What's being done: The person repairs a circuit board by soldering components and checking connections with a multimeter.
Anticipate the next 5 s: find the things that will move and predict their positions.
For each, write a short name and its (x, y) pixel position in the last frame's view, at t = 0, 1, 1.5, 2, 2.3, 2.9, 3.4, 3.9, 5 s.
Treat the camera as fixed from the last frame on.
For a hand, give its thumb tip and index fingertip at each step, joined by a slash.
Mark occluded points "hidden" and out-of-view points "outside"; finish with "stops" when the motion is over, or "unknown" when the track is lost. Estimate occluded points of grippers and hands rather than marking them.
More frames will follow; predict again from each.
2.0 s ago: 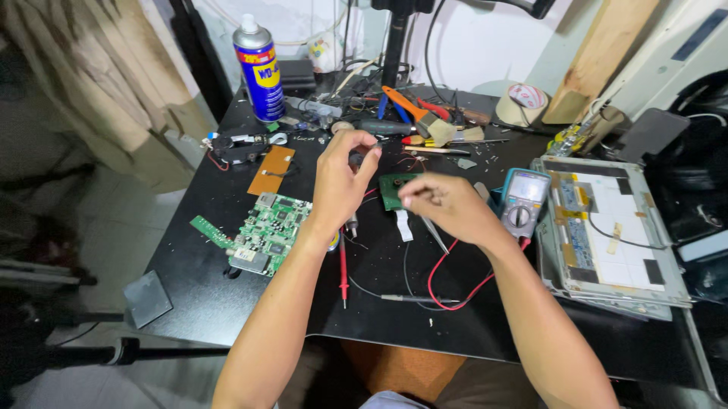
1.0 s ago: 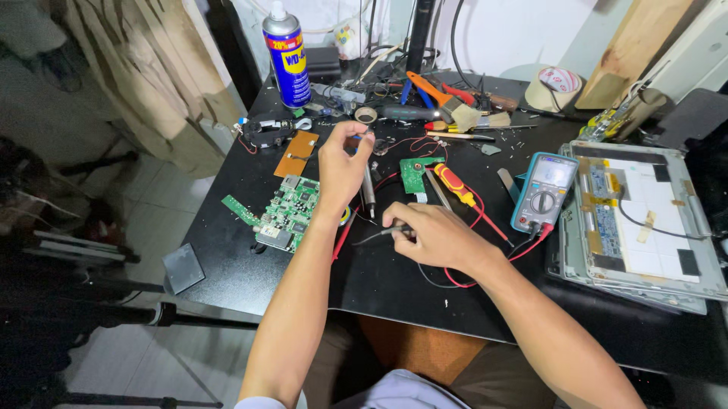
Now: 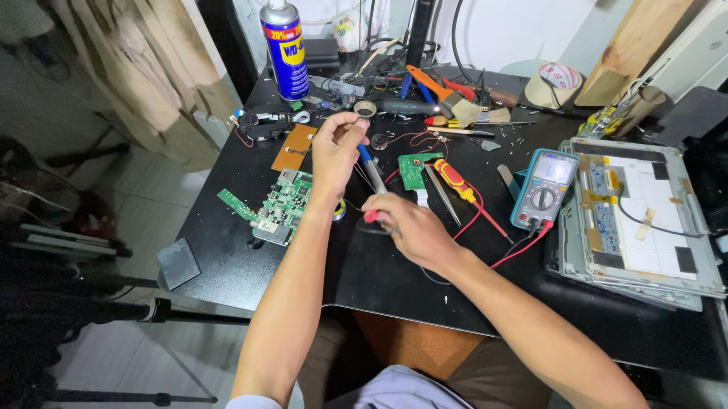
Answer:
small copper toroid coil: (363, 120) (432, 166) (440, 177) (424, 143) (418, 139) (410, 137) (408, 139) (384, 133) (416, 139)
red multimeter probe: (371, 216) (480, 135) (495, 155) (476, 150) (466, 147) (456, 146) (443, 154) (438, 145) (461, 143)
black multimeter probe: (373, 229) (455, 196) (469, 193) (465, 185) (456, 187) (450, 167) (432, 174) (419, 167) (445, 162)
blue-handled soldering iron: (371, 170) (444, 181) stops
left hand: (363, 125)/(359, 120) (429, 167)/(432, 166) (437, 178)/(440, 176) (417, 145)/(417, 141) (416, 146)/(411, 138) (406, 141)/(410, 135) (410, 143)/(413, 140) (382, 133)/(384, 130) (417, 145)/(418, 133)
right hand: (384, 219)/(370, 203) (471, 158)/(473, 151) (454, 168)/(456, 152) (450, 166)/(457, 156) (442, 167)/(454, 153) (450, 160)/(441, 143) (436, 168)/(427, 155) (448, 169)/(432, 153) (458, 151)/(452, 143)

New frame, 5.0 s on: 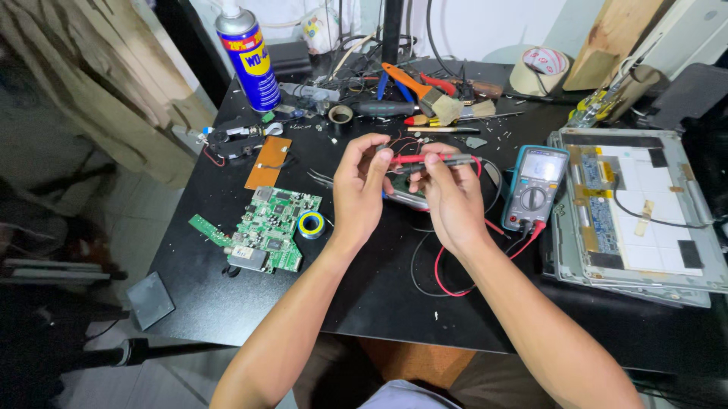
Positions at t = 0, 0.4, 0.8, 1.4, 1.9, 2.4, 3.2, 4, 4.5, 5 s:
small copper toroid coil: (384, 147) (392, 152) (399, 158) (396, 150) (403, 153) (407, 158) (413, 162) stops
red multimeter probe: (417, 159) (429, 152) (429, 164) (445, 153) (446, 153) (445, 154) (451, 153) stops
black multimeter probe: (419, 168) (434, 158) (441, 175) (457, 171) (454, 168) stops
left hand: (387, 153)/(387, 140) (397, 160)/(395, 145) (401, 163)/(399, 149) (398, 160)/(396, 142) (401, 163)/(401, 146) (403, 167)/(403, 154) (409, 171)/(409, 158) stops
right hand: (431, 156)/(425, 147) (426, 156)/(439, 122) (433, 162)/(418, 155) (458, 158)/(442, 143) (453, 157)/(438, 143) (455, 153)/(446, 141) (455, 156)/(450, 147) (450, 155)/(444, 147) stops

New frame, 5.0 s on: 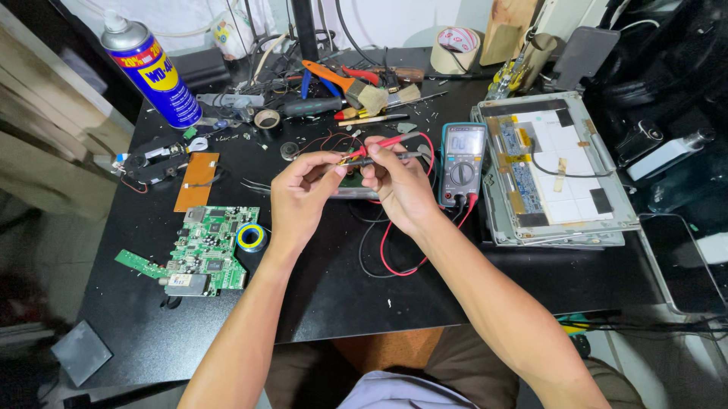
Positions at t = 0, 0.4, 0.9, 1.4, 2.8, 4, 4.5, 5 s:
small copper toroid coil: (346, 160) (345, 161) (346, 161) (345, 162) (315, 151) (314, 157) (337, 170) (352, 169)
red multimeter probe: (381, 144) (382, 144) (383, 145) (383, 145) (347, 166) (313, 232) (310, 212) (310, 212)
black multimeter probe: (383, 159) (383, 159) (383, 160) (383, 160) (365, 174) (342, 253) (333, 222) (333, 222)
left hand: (340, 171)/(339, 159) (340, 170)/(338, 160) (340, 171)/(338, 161) (340, 172)/(338, 160) (317, 160)/(312, 149) (328, 166)/(315, 150) (346, 179)/(333, 166) (349, 179)/(343, 161)
right hand: (376, 148)/(370, 143) (375, 149)/(370, 144) (376, 148)/(370, 144) (375, 148)/(370, 143) (363, 162)/(353, 161) (326, 221)/(373, 226) (362, 164)/(350, 162) (363, 166)/(355, 163)

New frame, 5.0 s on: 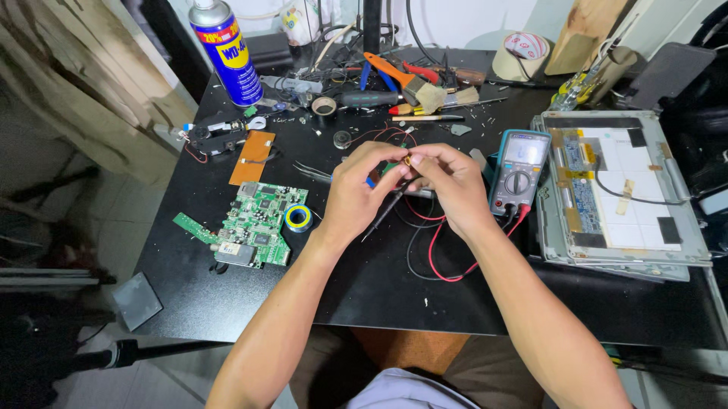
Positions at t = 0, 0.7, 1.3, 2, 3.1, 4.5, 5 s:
small copper toroid coil: (408, 160) (440, 138) (422, 152) (433, 140) (401, 165) hidden hidden
small green circuit board with white ribbon cable: (395, 168) (398, 161) (398, 170) (380, 124) (376, 113) (404, 145) (406, 151)
left hand: (405, 169)/(402, 151) (393, 167)/(389, 159) (390, 172)/(382, 159) (358, 135)/(363, 120) (356, 135)/(353, 101) (391, 161)/(400, 144) (391, 164)/(402, 141)
right hand: (418, 159)/(409, 155) (443, 144)/(440, 132) (429, 159)/(426, 150) (438, 144)/(440, 133) (403, 168)/(397, 156) (418, 159)/(421, 135) (419, 160)/(424, 145)

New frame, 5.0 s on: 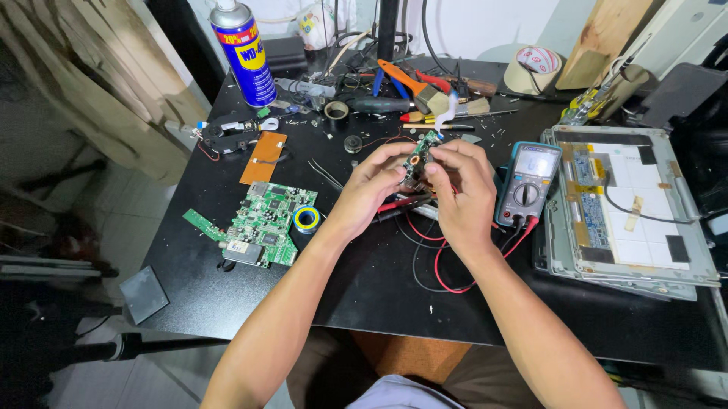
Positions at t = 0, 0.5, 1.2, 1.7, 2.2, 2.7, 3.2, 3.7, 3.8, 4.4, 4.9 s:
small green circuit board with white ribbon cable: (417, 158) (420, 156) (401, 173) (393, 180) (396, 182) (396, 184) (393, 186) (392, 186) (392, 186) (409, 147) (412, 143)
left hand: (401, 170)/(414, 148) (406, 173)/(416, 150) (382, 144)/(412, 155) (380, 143)/(404, 165) (382, 145)/(406, 170) (385, 146)/(409, 172) (385, 147)/(408, 173) (385, 148)/(407, 173) (385, 148)/(405, 173) (385, 156)/(402, 153) (406, 163)/(401, 131)
right hand: (430, 167)/(436, 153) (427, 169)/(434, 153) (430, 167)/(437, 158) (424, 180)/(418, 171) (423, 184)/(418, 175) (423, 186)/(417, 176) (422, 191)/(416, 180) (418, 192)/(413, 182) (418, 191)/(412, 182) (435, 168)/(434, 156) (436, 162)/(433, 154)

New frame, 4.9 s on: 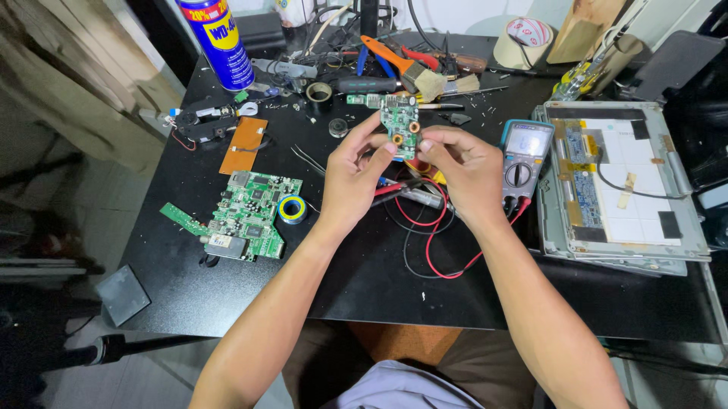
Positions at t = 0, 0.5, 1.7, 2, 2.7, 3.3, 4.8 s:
small copper toroid coil: (419, 139) (413, 145) (402, 154) (404, 153) (402, 156) (405, 151) (412, 144)
small green circuit board with white ribbon cable: (399, 124) (383, 113) (389, 114) (390, 114) (394, 119) (392, 113) (399, 122)
left hand: (394, 146)/(388, 111) (390, 152)/(402, 139) (397, 156)/(395, 151) (397, 152)/(397, 147) (397, 159)/(395, 157) (398, 157)/(397, 150) (401, 159)/(385, 116)
right hand: (426, 144)/(422, 136) (429, 143)/(418, 140) (411, 163)/(411, 149) (412, 161)/(412, 148) (411, 166)/(406, 151) (413, 162)/(410, 143) (419, 152)/(415, 142)

